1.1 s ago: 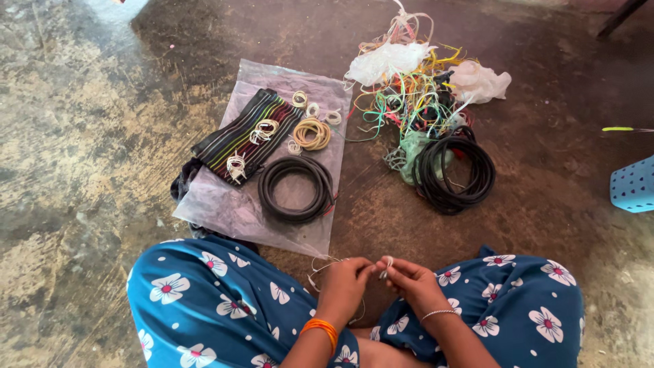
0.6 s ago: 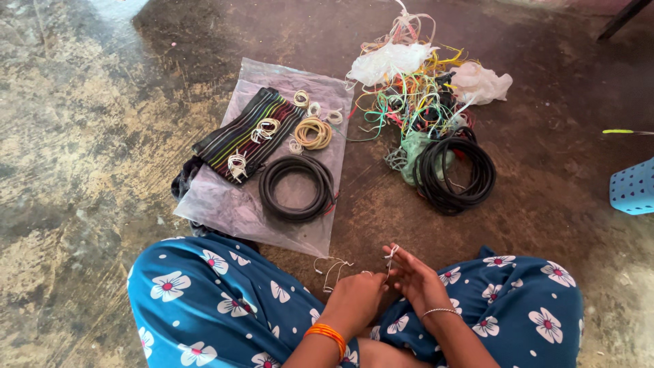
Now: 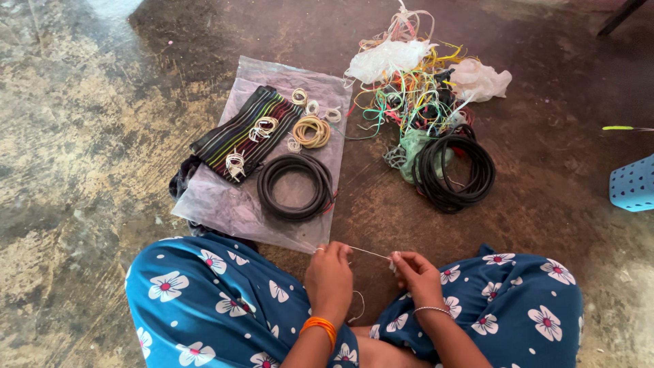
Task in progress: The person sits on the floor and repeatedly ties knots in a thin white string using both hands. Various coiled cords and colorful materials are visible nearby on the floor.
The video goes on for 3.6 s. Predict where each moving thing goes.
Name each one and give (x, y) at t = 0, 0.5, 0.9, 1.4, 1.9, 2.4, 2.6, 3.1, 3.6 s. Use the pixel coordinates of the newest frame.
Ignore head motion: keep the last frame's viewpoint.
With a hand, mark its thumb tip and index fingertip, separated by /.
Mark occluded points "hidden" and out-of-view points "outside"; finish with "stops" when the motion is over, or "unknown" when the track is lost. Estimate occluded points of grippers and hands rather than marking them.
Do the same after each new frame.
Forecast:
thin white string: (369, 252) (366, 247) (365, 245) (370, 246) (382, 259) (386, 262) (387, 258) (378, 250) (381, 251)
left hand: (346, 247)/(346, 253) (318, 239)/(322, 243) (306, 239)/(311, 241) (340, 246)/(334, 224) (375, 269)/(380, 251) (376, 262)/(371, 260) (379, 267)/(377, 251) (374, 256)/(370, 256) (368, 253)/(365, 252)
right hand: (397, 258)/(392, 258) (419, 251)/(417, 252) (432, 250)/(430, 251) (407, 262)/(421, 243) (392, 264)/(393, 261) (405, 252)/(397, 250) (400, 254)/(392, 252) (399, 252)/(396, 250) (404, 254)/(399, 251)

